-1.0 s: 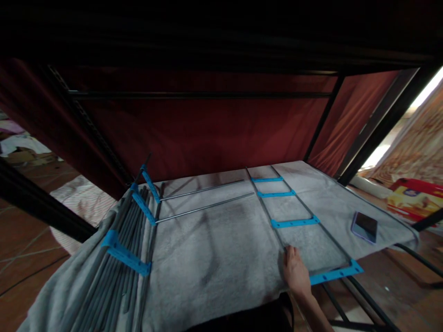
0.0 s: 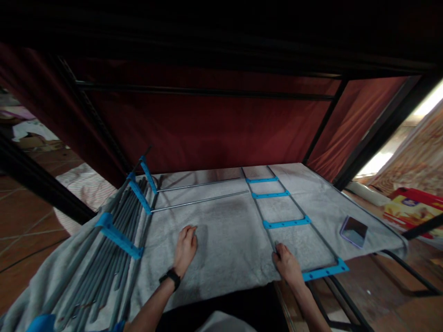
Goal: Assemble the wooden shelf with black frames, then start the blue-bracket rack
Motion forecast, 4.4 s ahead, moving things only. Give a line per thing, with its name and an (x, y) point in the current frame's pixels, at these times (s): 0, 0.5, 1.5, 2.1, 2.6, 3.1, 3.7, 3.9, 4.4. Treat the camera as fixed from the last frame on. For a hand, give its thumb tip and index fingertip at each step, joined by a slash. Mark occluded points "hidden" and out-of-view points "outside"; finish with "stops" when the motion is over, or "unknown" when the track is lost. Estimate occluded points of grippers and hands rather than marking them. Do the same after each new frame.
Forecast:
ladder-like rack side frame with blue brackets: (271, 196) (270, 196) (268, 195) (269, 196) (269, 196) (270, 196) (271, 193) (270, 187) (261, 181)
left hand: (193, 238)/(198, 229) (200, 221)/(205, 212) (209, 204)/(214, 204) stops
right hand: (278, 254)/(276, 251) (277, 257)/(276, 254) (276, 248)/(273, 246) (275, 224)/(272, 224) (272, 201)/(270, 203) (286, 199)/(289, 199) (293, 193)/(294, 194) (289, 184)/(291, 183) (270, 175)/(270, 172)

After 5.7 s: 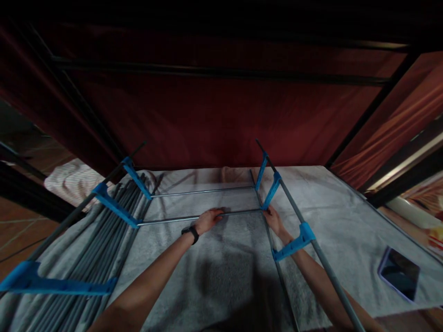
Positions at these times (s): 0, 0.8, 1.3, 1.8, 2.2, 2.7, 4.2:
ladder-like rack side frame with blue brackets: (271, 193) (268, 196) (273, 198) (273, 199) (272, 200) (272, 200) (282, 200)
gray metal rod: (201, 217) (197, 219) (197, 219) (197, 220) (194, 221) (192, 217) (192, 217)
left hand: (222, 217)/(226, 214) (227, 219)/(231, 216) (226, 220)/(231, 216) (226, 221)/(231, 217) (224, 222)/(228, 213) (223, 220)/(225, 214) (207, 196)/(212, 194)
right hand: (264, 212)/(260, 209) (262, 217)/(260, 215) (263, 215)/(265, 217) (263, 220)/(263, 219) (286, 207)/(284, 201) unknown

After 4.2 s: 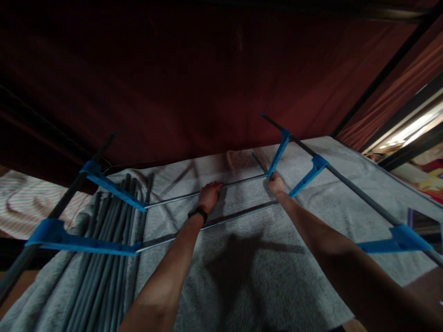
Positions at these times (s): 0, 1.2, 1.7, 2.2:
left hand: (219, 190)/(223, 186) (218, 190)/(223, 186) (219, 191)/(225, 186) (203, 205)/(204, 195)

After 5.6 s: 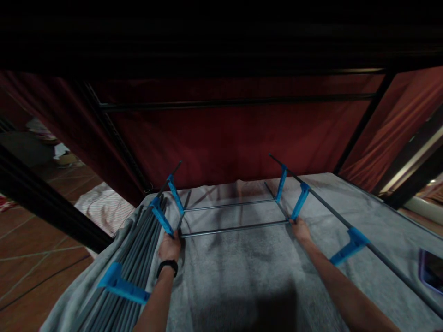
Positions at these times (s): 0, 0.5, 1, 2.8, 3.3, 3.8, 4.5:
right hand: (292, 222)/(292, 222) (288, 225)/(287, 218) (257, 215)/(260, 209) unknown

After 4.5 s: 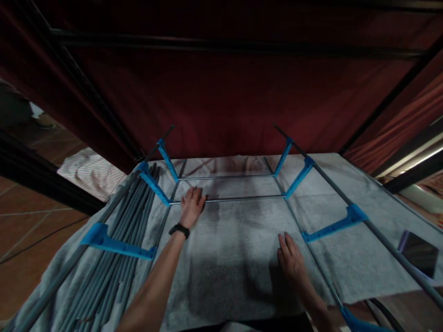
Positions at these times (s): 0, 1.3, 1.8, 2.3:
right hand: (281, 252)/(280, 238) (286, 196)/(288, 189) (286, 190)/(284, 190) (287, 188)/(286, 188)

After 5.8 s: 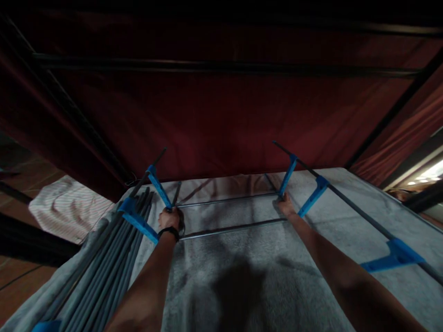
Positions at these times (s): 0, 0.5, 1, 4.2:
ladder-like rack side frame with blue brackets: hidden (137, 229) (142, 225) (147, 225)

